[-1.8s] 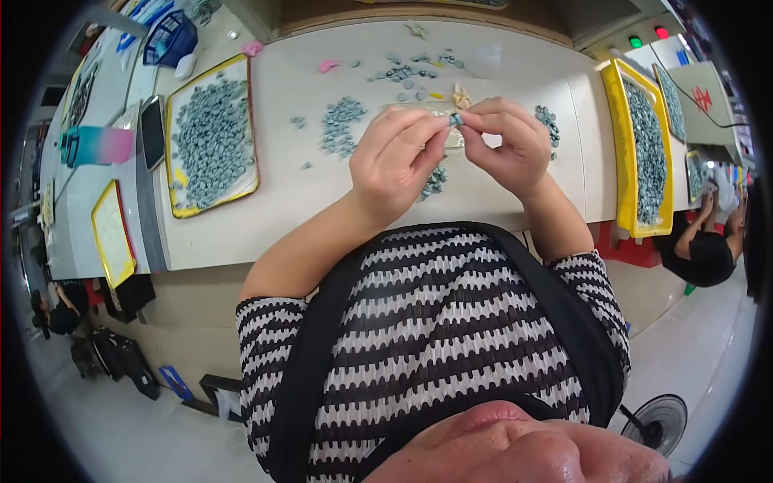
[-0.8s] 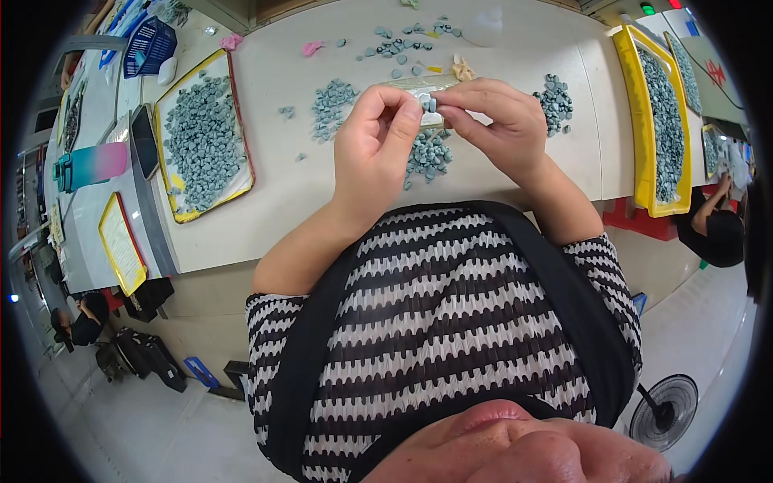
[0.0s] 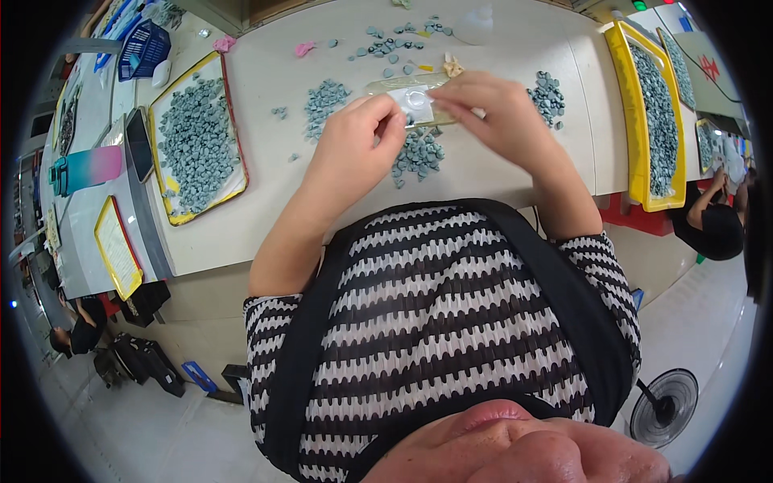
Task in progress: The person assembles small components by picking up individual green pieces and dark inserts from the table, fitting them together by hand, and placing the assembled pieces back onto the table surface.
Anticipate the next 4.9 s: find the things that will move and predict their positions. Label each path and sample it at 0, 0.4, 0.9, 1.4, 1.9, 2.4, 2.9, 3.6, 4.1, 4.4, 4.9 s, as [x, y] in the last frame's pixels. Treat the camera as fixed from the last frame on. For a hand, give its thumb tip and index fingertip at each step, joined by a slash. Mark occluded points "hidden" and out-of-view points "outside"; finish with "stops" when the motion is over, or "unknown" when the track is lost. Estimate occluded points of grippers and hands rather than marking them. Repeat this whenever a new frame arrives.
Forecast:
small grey-green plastic cap: hidden hidden hidden hidden hidden hidden [386, 102] [415, 95] [420, 98] [420, 101] [413, 99]
small green piece with dark insert: hidden hidden hidden hidden hidden [435, 89] [426, 94] [426, 92] [427, 96] [427, 99] [420, 98]
left hand: [405, 118]/[394, 123] [375, 125]/[372, 119] [344, 98]/[346, 89] [363, 92]/[354, 83] [372, 78]/[376, 85] [371, 79]/[379, 70] [388, 89]/[389, 83] [410, 102]/[406, 94] [416, 107]/[410, 97] [412, 108]/[410, 101] [403, 99]/[407, 102]
right hand: [448, 104]/[439, 92] [527, 98]/[523, 94] [496, 71]/[489, 62] [461, 88]/[451, 80] [456, 83]/[448, 75] [445, 94]/[440, 85] [445, 112]/[429, 95] [435, 93]/[433, 101] [429, 107]/[431, 100] [430, 109]/[434, 103] [432, 104]/[420, 89]

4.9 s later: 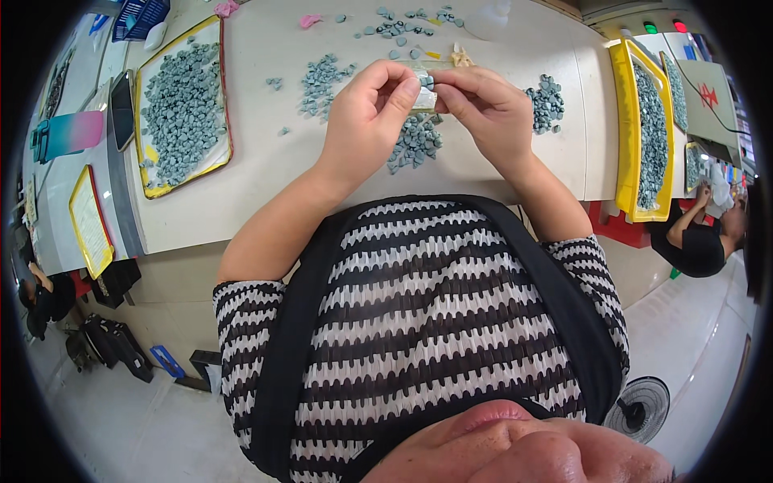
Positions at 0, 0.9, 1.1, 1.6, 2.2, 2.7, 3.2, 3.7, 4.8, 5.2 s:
left hand: [415, 81]/[416, 85] [413, 89]/[416, 102] [411, 87]/[416, 100] [420, 91]/[415, 106] [420, 95]/[414, 105] [411, 89]/[408, 114] [414, 92]/[411, 114] [415, 94]/[414, 114] [418, 100]/[417, 101] [421, 97]/[417, 91]
right hand: [442, 90]/[431, 74] [436, 95]/[428, 77] [430, 100]/[425, 80] [431, 100]/[429, 86] [428, 104]/[429, 92] [432, 101]/[424, 75] [431, 106]/[425, 83] [433, 107]/[429, 85] [441, 102]/[432, 81] [436, 99]/[433, 79]

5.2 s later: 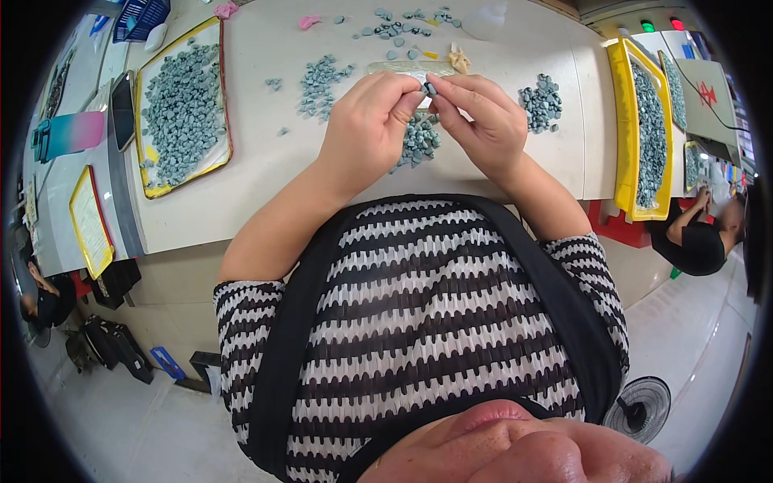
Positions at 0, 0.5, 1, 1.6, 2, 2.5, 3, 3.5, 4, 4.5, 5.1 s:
small green piece with dark insert: [430, 89] [433, 87] [443, 75] [432, 79] [439, 77] [434, 82] [432, 88] [434, 98] [432, 98] [438, 92] [440, 93]
left hand: [418, 97]/[414, 91] [415, 96]/[418, 92] [410, 83]/[410, 80] [404, 83]/[398, 85] [416, 89]/[415, 83] [418, 93]/[415, 85] [421, 97]/[419, 90] [410, 116]/[426, 94] [410, 115]/[421, 93] [421, 114]/[428, 88] [424, 100]/[425, 87]
right hand: [434, 99]/[430, 78] [439, 97]/[426, 81] [452, 87]/[450, 65] [453, 98]/[435, 79] [444, 90]/[441, 71] [444, 88]/[434, 83] [438, 95]/[438, 86] [433, 103]/[438, 100] [430, 105]/[435, 102] [433, 108]/[432, 87] [436, 108]/[435, 81]

